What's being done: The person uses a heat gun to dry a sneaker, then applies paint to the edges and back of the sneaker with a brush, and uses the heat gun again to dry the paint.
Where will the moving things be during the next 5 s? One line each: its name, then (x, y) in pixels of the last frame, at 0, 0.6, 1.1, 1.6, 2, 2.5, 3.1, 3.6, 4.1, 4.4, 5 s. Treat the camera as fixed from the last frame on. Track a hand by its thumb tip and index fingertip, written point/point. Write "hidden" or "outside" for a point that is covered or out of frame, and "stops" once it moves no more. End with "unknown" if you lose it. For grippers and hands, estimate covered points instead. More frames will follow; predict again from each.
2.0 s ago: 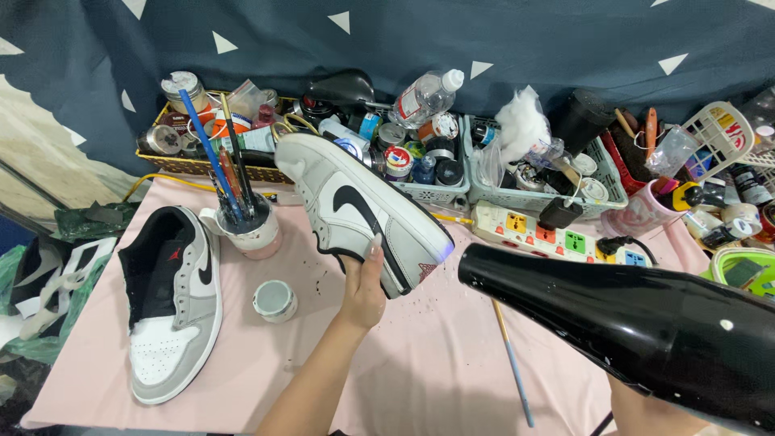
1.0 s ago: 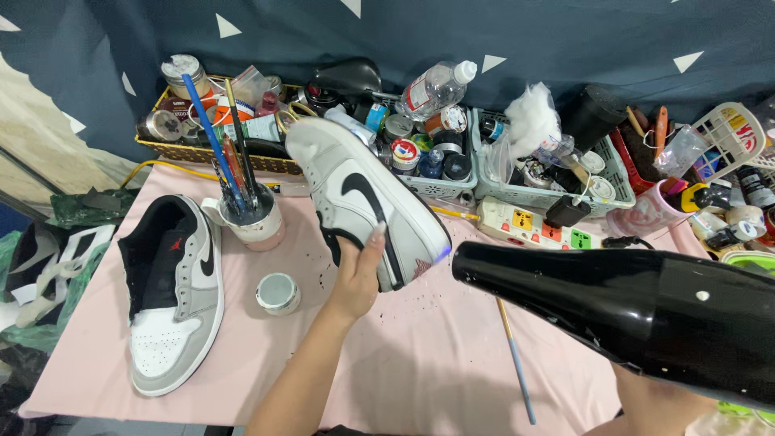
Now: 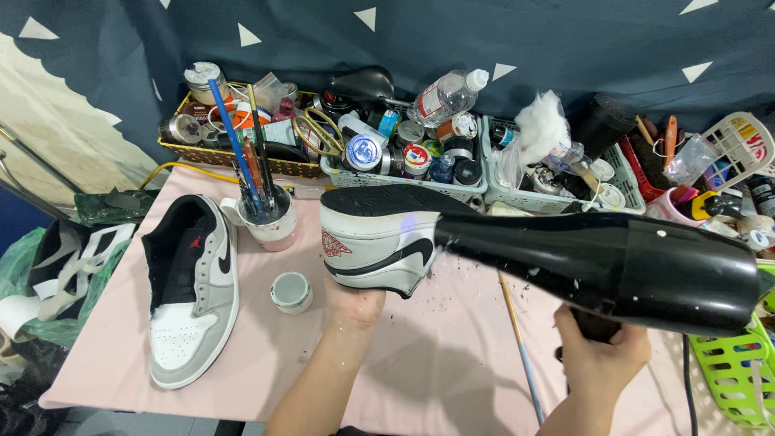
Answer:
grey and white sneaker: (385, 236) (378, 231) (383, 226) (388, 202) (395, 211) (404, 226) (387, 198) (384, 200) (393, 214) stops
black hair dryer: (612, 272) (597, 249) (604, 259) (661, 316) (659, 319) (657, 318) (643, 300) (626, 301) (612, 296) (622, 294) (644, 345)
left hand: (334, 241)/(356, 214) (330, 234)/(350, 205) (334, 234)/(356, 211) (384, 229)/(373, 194) (379, 225)/(368, 194) (371, 221)/(384, 197) (403, 246)/(397, 220) (397, 255)/(374, 248) (399, 273)/(375, 267) (393, 264)/(389, 234) (397, 243)/(388, 209)
right hand: (568, 304)/(594, 295) (563, 291)/(587, 275) (562, 301)/(592, 288) (626, 338)/(688, 323) (616, 325)/(725, 320) (613, 326)/(713, 321) (614, 319)/(709, 311) (613, 317)/(674, 291) (608, 314)/(674, 293) (611, 305)/(691, 292) (629, 328)/(705, 321)

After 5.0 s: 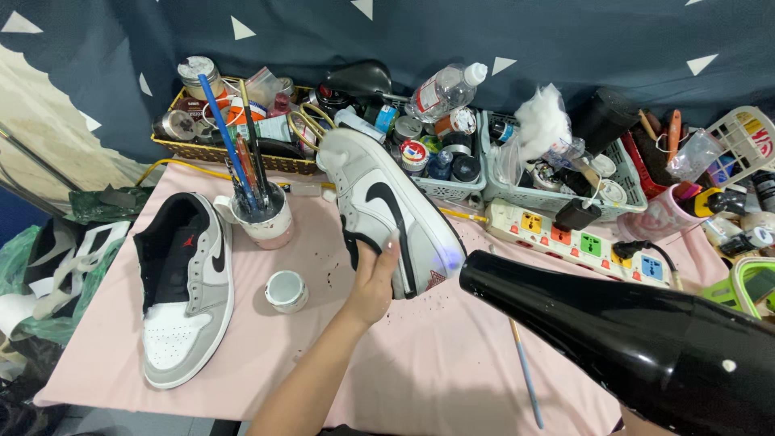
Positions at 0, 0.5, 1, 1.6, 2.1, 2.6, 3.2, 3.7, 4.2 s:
grey and white sneaker: (387, 210) (393, 195) (378, 215) (382, 237) (384, 237) (382, 218) (401, 210) (402, 218) (416, 233)
black hair dryer: (642, 345) (637, 306) (638, 341) (611, 311) (609, 304) (638, 333) (629, 310) (624, 345) (626, 348)
left hand: (390, 243)/(381, 208) (418, 261)/(411, 265) (362, 234)/(351, 204) (327, 247)/(350, 221) (328, 250)/(350, 223) (364, 240)/(363, 211) (402, 271)/(382, 278) (392, 264)/(386, 239) (388, 278)/(374, 277)
right hand: (627, 328)/(705, 321) (623, 327)/(689, 323) (614, 333)/(668, 330) (563, 321)/(600, 318) (564, 327)/(592, 324) (590, 342)/(649, 320) (609, 320)/(720, 320) (623, 330)/(699, 328) (633, 340)/(683, 338)

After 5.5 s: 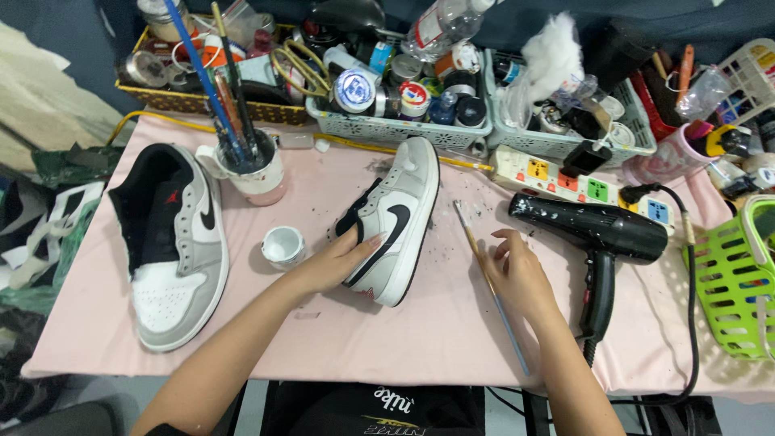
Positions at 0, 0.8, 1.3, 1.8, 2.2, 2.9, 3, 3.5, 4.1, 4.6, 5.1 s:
wooden paintbrush with blue end: (494, 293) (535, 281) (515, 267) (479, 274) (450, 286) (467, 264) (498, 227) (505, 194) (453, 280) (457, 289) (513, 172)
small white paint jar: (283, 247) (283, 247) (303, 245) (357, 207) (359, 217) (360, 224) (359, 222) (354, 215) (359, 215) (360, 219) (353, 213)
left hand: (377, 241)/(378, 220) (351, 251)/(333, 227) (316, 268)/(265, 218) (355, 240)/(337, 180) (360, 241)/(340, 194) (359, 245)/(339, 206) (357, 242)/(337, 202) (357, 237)/(328, 196) (351, 240)/(340, 187) (356, 241)/(344, 189) (355, 237)/(330, 189)
right hand: (484, 259)/(496, 238) (545, 236)/(540, 226) (477, 225)/(483, 210) (422, 247)/(428, 240) (399, 243)/(406, 238) (403, 233)/(413, 241) (421, 214)/(425, 227) (447, 189)/(449, 202) (395, 233)/(402, 229) (383, 256)/(387, 247) (469, 169)/(465, 187)

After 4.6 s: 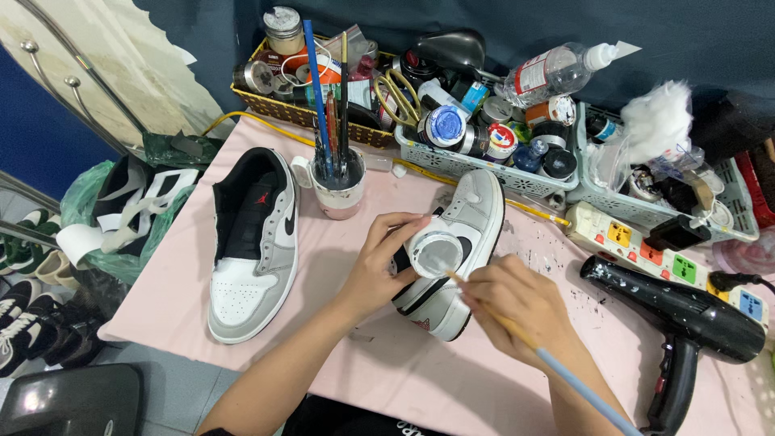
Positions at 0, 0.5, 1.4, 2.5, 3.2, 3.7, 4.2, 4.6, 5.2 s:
wooden paintbrush with blue end: (539, 351) (612, 238) (703, 247) (594, 374) (579, 380) (512, 384) (535, 373) (534, 397) (601, 384)
small white paint jar: (434, 251) (427, 244) (357, 237) stops
left hand: (425, 272)/(427, 220) (426, 268)/(414, 218) (364, 266)/(327, 218) (466, 261)/(440, 257) (463, 258)/(438, 252) (464, 257)/(439, 252) stops
right hand: (460, 297)/(471, 291) (561, 225)/(553, 243) (670, 235)/(671, 250) (505, 330)/(518, 337) (511, 332)/(527, 337) (485, 334)/(491, 347) (507, 330)/(521, 337) (471, 340)/(487, 345) (503, 328)/(511, 337)

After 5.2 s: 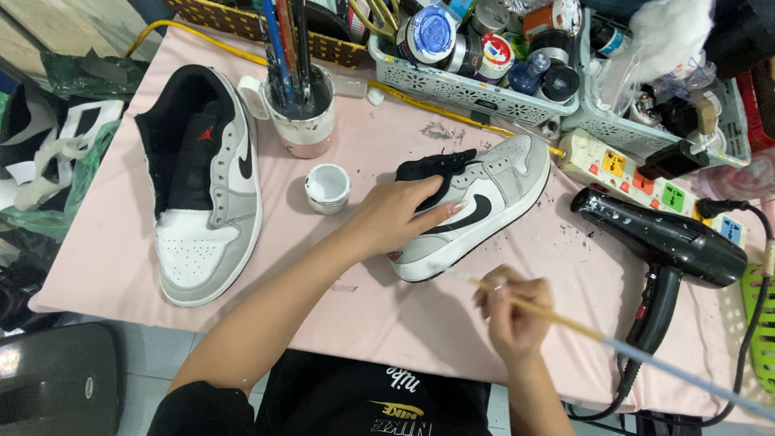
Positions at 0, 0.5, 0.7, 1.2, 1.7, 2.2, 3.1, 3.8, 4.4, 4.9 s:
wooden paintbrush with blue end: (599, 338) (580, 339) (595, 329) (611, 319) (614, 325) (625, 309) (664, 317) (668, 305) (612, 290) (518, 305)
small white paint jar: (327, 189) (327, 189) (327, 189) (327, 189) (327, 189) (327, 189) (327, 189) (327, 189) (351, 196) (423, 219)
left hand: (456, 210)/(432, 200) (453, 209)/(424, 203) (452, 209)/(421, 204) (452, 209)/(422, 204) (453, 208)/(421, 205) (450, 208)/(420, 204) (435, 196)/(410, 190) (319, 196)/(292, 176) (350, 228)/(337, 167) (408, 246)/(417, 180)
right hand: (496, 282)/(504, 290) (498, 285)/(507, 293) (533, 268)/(545, 275) (532, 264)/(543, 273) (517, 264)/(528, 272) (525, 264)/(534, 273) (605, 259)/(611, 271) (641, 268)/(635, 278) (563, 255)/(575, 262) (451, 247)/(474, 242)

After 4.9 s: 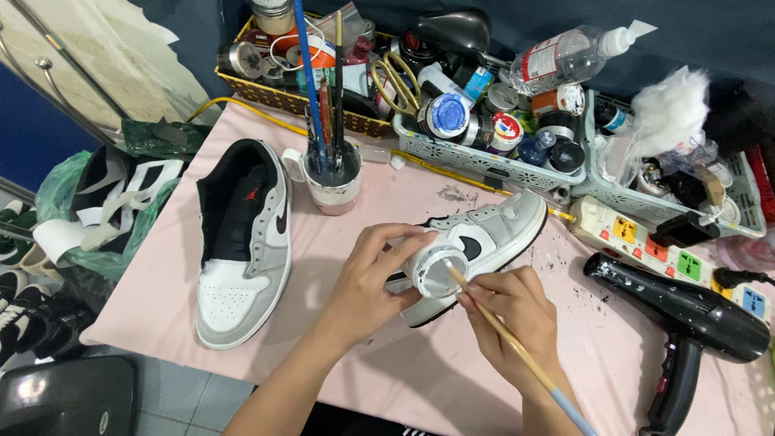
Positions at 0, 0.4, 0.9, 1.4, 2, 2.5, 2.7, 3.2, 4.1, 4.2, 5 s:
wooden paintbrush with blue end: (523, 354) (554, 357) (627, 291) (668, 314) (646, 332) (627, 342) (620, 368) (541, 369) (615, 378) (565, 372) (612, 391)
small white paint jar: (436, 269) (440, 265) (350, 233) (339, 225) stops
left hand: (423, 293)/(430, 235) (427, 288)/(433, 233) (364, 259)/(329, 220) (367, 262)/(328, 211) (463, 258)/(440, 257) stops
right hand: (461, 296)/(481, 292) (477, 299)/(495, 300) (584, 271)/(580, 286) (627, 289)/(624, 293) (600, 307)/(608, 317) (540, 306)/(553, 313) (556, 320)/(569, 330) (523, 331)/(537, 343) (531, 321)/(541, 330) (533, 320)/(545, 330) (519, 330)/(522, 338)

